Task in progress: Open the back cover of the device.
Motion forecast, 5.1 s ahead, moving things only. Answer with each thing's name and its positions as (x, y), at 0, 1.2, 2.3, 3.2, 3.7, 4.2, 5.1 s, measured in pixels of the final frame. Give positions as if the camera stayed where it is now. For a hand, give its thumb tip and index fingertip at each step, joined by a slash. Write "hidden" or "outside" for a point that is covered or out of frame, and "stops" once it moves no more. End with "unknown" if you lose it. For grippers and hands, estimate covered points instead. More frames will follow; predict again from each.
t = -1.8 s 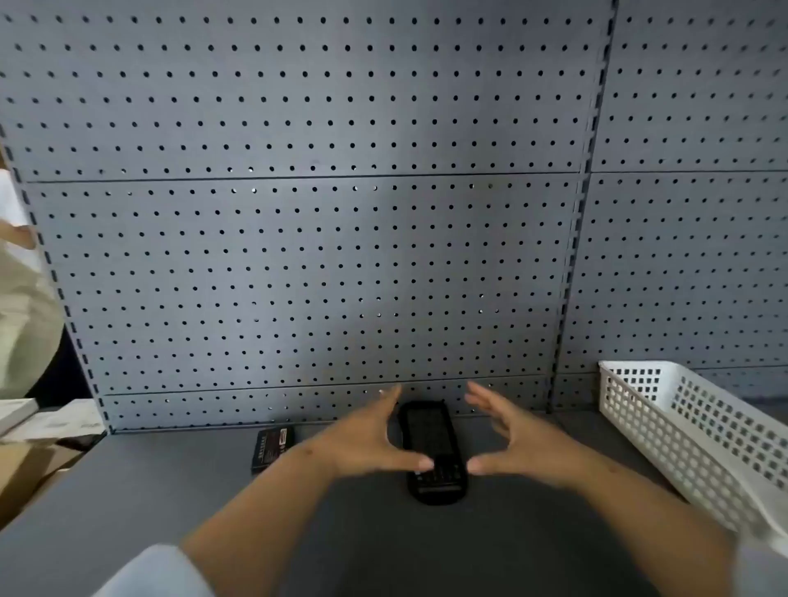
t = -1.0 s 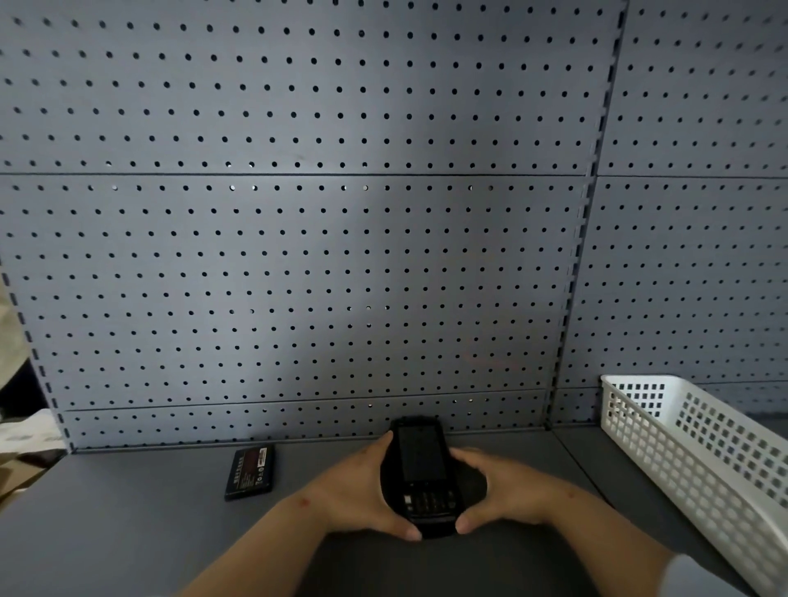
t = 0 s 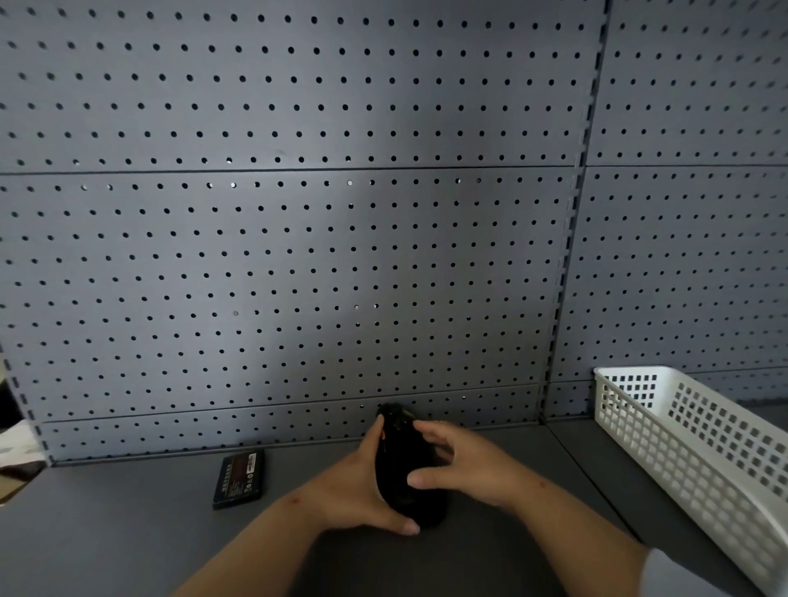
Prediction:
left hand: (421, 530)/(384, 407) (411, 528)/(377, 429) (411, 526)/(379, 428) (383, 450)/(382, 421) (379, 434)/(378, 427) stops
right hand: (405, 480)/(412, 419) (424, 431)/(420, 417) (430, 423)/(430, 427) (428, 520)/(429, 430) (428, 522)/(430, 429) stops

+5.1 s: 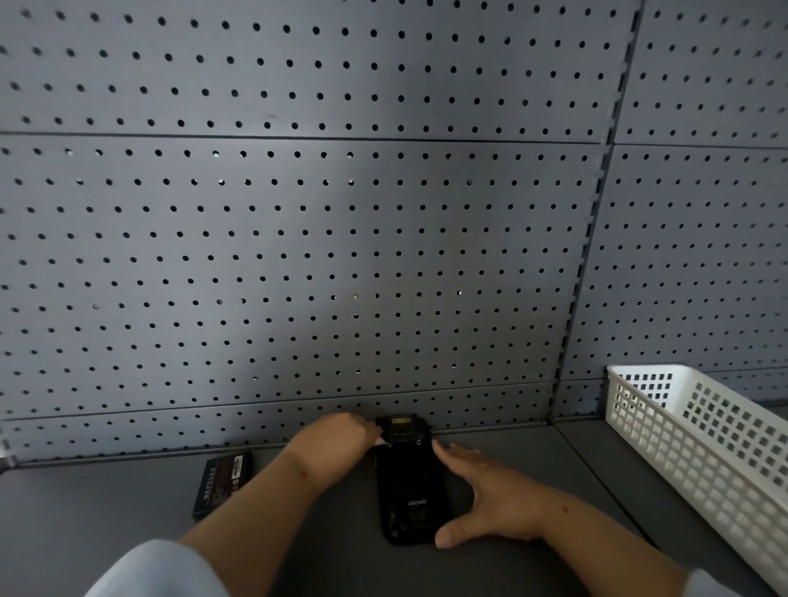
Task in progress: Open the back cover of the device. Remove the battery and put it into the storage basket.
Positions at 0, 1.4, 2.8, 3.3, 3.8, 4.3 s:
black back cover: (412, 490) (412, 490) (416, 487) (464, 460) (544, 486) (534, 481)
left hand: (375, 432)/(373, 429) (413, 477)/(381, 423) (424, 541)/(381, 427) (424, 542)/(383, 429) (428, 563)/(380, 432) (423, 559)/(380, 434)
right hand: (434, 544)/(428, 435) (428, 544)/(427, 434) (399, 449)/(405, 434) (451, 423)/(446, 413) (519, 448)/(518, 438) (506, 493)/(552, 442)

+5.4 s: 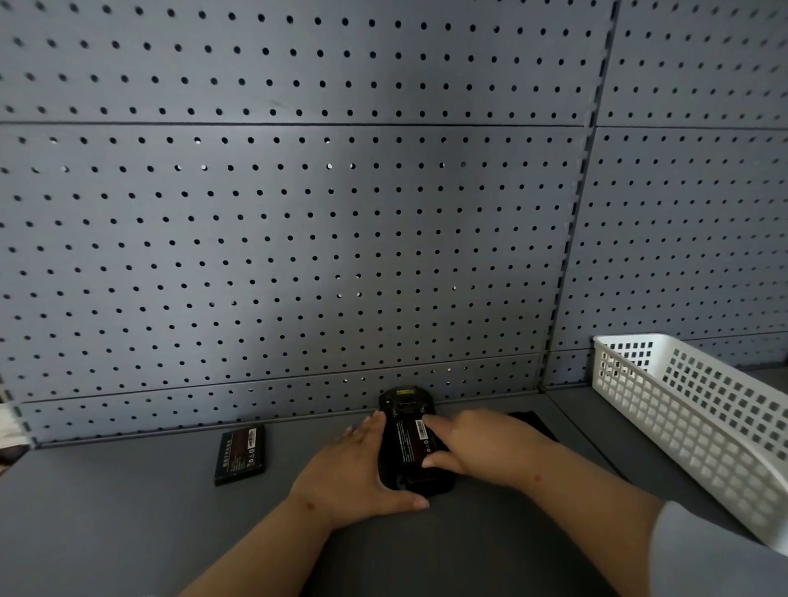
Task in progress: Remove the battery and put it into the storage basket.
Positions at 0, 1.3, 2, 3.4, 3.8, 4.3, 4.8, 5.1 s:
black battery with label: (415, 439) (410, 437) (426, 426) (756, 377) (725, 400) (726, 425) (717, 429) (731, 435)
left hand: (427, 506)/(385, 402) (427, 503)/(388, 403) (430, 502)/(389, 403) (634, 447)/(574, 374) (652, 441)/(576, 372) (642, 436)/(569, 370) (638, 437)/(564, 370) (633, 436)/(559, 367)
right hand: (420, 453)/(422, 416) (392, 437)/(430, 409) (408, 423)/(420, 432) (752, 408)/(761, 374) (721, 419)/(731, 391) (713, 441)/(719, 430) (701, 444)/(724, 446) (711, 421)/(732, 396)

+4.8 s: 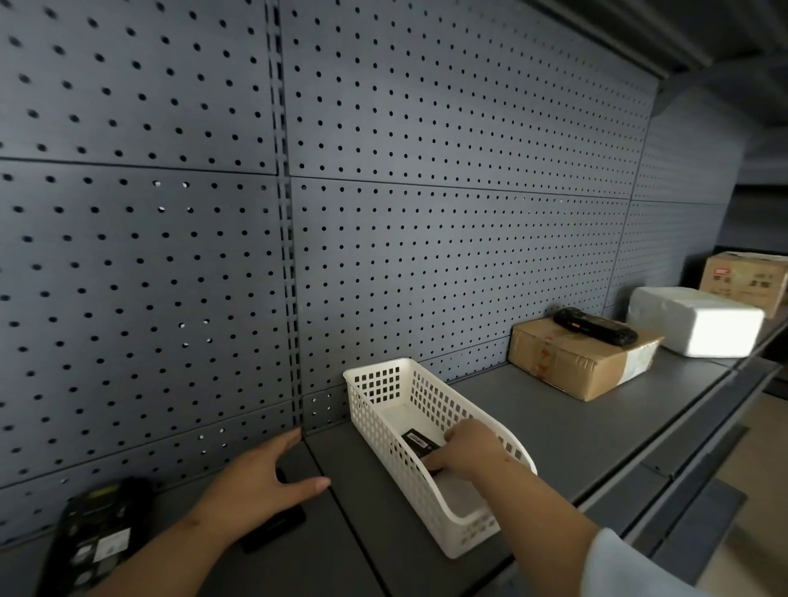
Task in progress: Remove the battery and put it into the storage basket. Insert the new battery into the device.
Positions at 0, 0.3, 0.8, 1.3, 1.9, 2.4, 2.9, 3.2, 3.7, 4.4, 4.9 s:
black battery with label: (422, 446) (427, 451) (424, 462) (424, 462) hidden hidden hidden hidden hidden hidden hidden
black battery with label: outside outside outside outside outside outside outside outside outside (73, 564) (80, 560)
left hand: (327, 487)/(305, 416) (317, 490)/(297, 416) (269, 484)/(245, 412) (94, 549)/(71, 467) outside outside outside outside (33, 565)/outside (84, 571)/(73, 566) (44, 568)/(70, 547)
right hand: (416, 463)/(439, 456) (418, 440)/(442, 409) (364, 410)/(387, 359) (180, 486)/(227, 401) outside outside outside outside/(1, 526) (48, 574)/(96, 494) (88, 570)/(112, 535) (90, 547)/(108, 512)

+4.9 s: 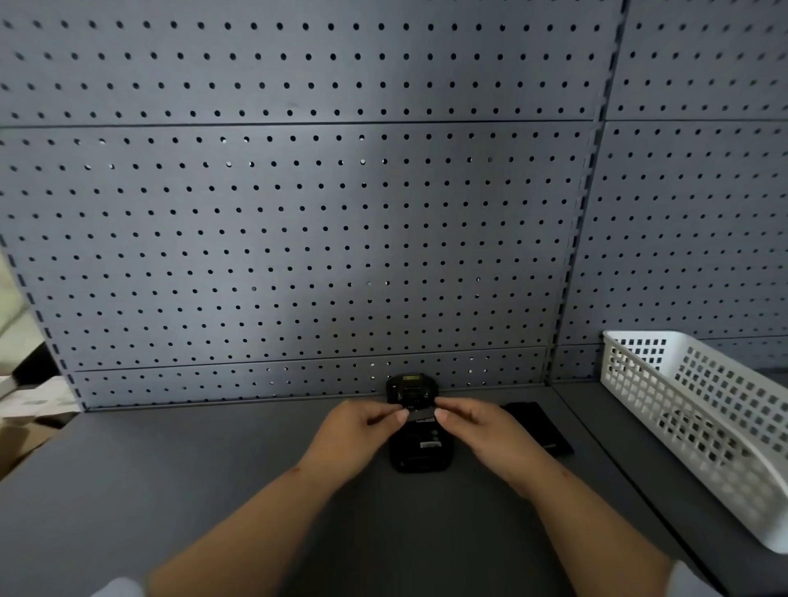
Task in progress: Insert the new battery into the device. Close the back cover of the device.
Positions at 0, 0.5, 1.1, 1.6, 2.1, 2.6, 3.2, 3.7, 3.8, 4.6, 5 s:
black back cover: (539, 427) (539, 427) (539, 427) (539, 427) (539, 427) (539, 427) (539, 427) (535, 429) (536, 429) (418, 411) (422, 415)
left hand: (407, 412)/(410, 405) (400, 426)/(405, 401) (400, 426)/(397, 395) (404, 423)/(404, 393) (409, 433)/(407, 417) (409, 437)/(412, 436) (418, 460)/(418, 446) (419, 472)/(393, 383) stops
right hand: (433, 409)/(430, 391) (437, 419)/(435, 392) (434, 421)/(436, 393) (437, 418)/(431, 394) (435, 427)/(428, 409) (433, 436)/(422, 424) (430, 421)/(426, 436) (508, 444)/(517, 394) (510, 435)/(518, 400) (405, 375)/(413, 372) (409, 380)/(414, 378)

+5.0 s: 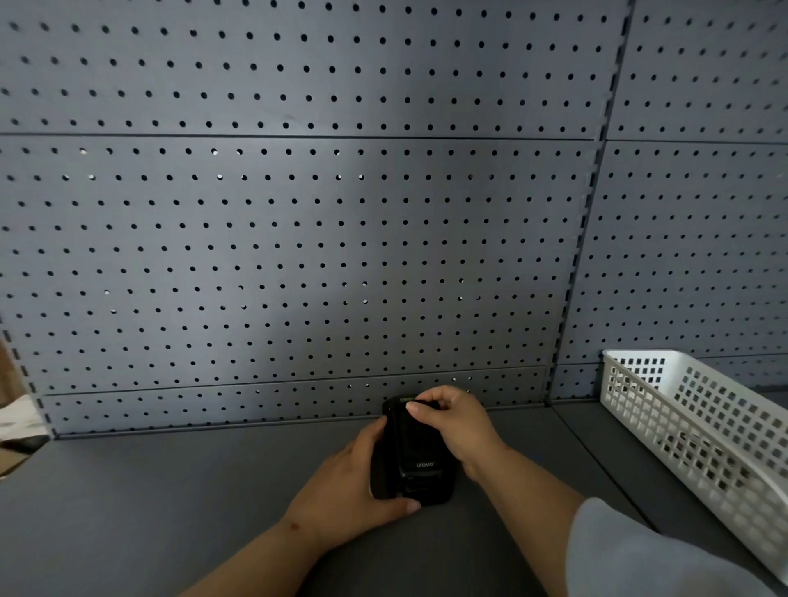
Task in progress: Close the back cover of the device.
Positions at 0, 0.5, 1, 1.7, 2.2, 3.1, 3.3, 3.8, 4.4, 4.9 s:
black back cover: (421, 442) (419, 446) (419, 456) (420, 459) stops
left hand: (421, 499)/(392, 403) (420, 498)/(391, 404) (420, 502)/(406, 417) (424, 514)/(408, 427) (424, 512)/(408, 427) (419, 505)/(406, 433) (418, 505)/(405, 433) (416, 510)/(404, 408) (413, 513)/(400, 414) (411, 509)/(398, 415)
right hand: (407, 403)/(412, 401) (406, 405)/(411, 403) (408, 420)/(409, 408) (407, 432)/(416, 409) (417, 436)/(419, 405) (416, 433)/(426, 409) (416, 435)/(427, 410) (423, 471)/(428, 414) stops

